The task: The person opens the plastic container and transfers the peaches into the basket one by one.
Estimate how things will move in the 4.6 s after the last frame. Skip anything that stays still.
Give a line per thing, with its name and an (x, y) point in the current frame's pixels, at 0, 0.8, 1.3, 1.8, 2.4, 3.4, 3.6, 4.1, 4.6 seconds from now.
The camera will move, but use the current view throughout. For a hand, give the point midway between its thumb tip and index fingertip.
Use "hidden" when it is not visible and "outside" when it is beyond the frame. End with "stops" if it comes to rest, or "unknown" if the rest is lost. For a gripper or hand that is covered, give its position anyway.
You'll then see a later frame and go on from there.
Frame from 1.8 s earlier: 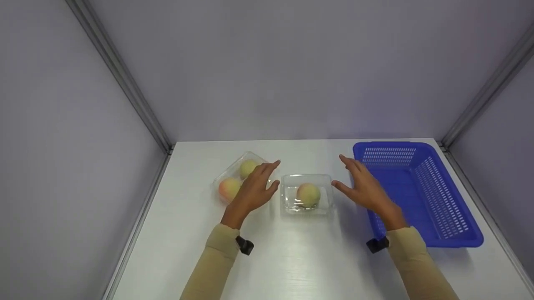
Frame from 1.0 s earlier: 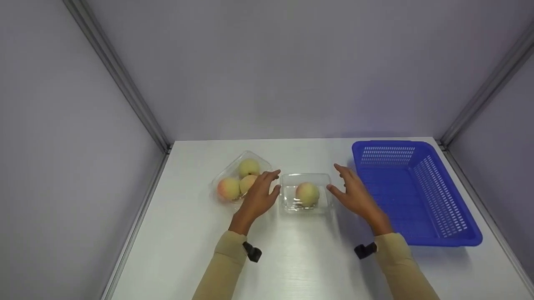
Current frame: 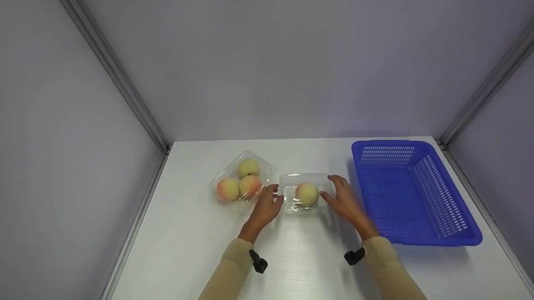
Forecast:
left hand: (281, 189) (281, 194) (281, 198) stops
right hand: (325, 183) (311, 193) (299, 197) (289, 198) stops

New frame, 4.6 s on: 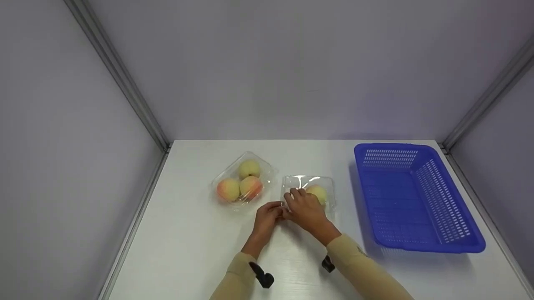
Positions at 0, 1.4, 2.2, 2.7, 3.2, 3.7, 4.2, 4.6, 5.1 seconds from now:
left hand: (284, 203) (282, 203) (283, 204) (282, 202) (284, 200) (292, 198) (303, 197) (311, 198) (316, 199)
right hand: (288, 200) (288, 202) (288, 200) (288, 201) (293, 200) (302, 198) (317, 195) (325, 193) (331, 194)

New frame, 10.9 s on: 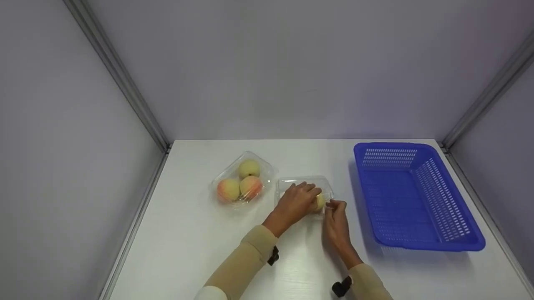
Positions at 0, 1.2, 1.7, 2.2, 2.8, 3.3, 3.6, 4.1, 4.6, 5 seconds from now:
left hand: (317, 193) (312, 172) (307, 162) (305, 159) (303, 161) (300, 165) (294, 171) (290, 183) (286, 192) (287, 198)
right hand: (330, 202) (331, 204) (331, 204) (333, 206) (335, 210) stops

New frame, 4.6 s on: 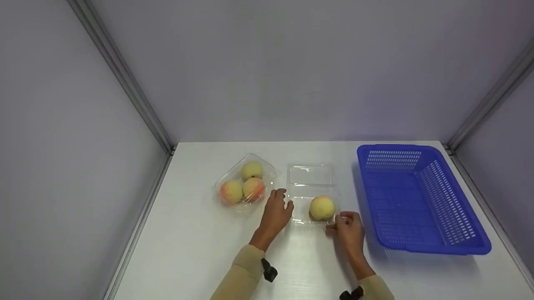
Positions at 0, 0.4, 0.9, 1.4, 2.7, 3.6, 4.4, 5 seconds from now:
right hand: (339, 213) (338, 213) (340, 214) (340, 212) (322, 194) (312, 196) (311, 204) (310, 208)

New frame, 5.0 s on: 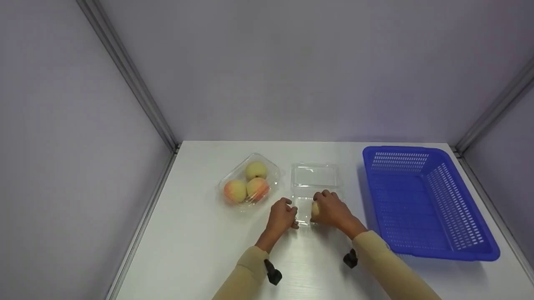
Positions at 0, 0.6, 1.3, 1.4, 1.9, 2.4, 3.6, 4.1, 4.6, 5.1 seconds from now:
pale yellow peach: (323, 208) (323, 208) (323, 208) (323, 208) (323, 207) (322, 205) (324, 199) (329, 195) (334, 191) (341, 187)
right hand: (314, 209) (316, 210) (314, 210) (314, 210) (314, 208) (314, 207) (314, 198) (318, 195) (323, 191) (330, 186)

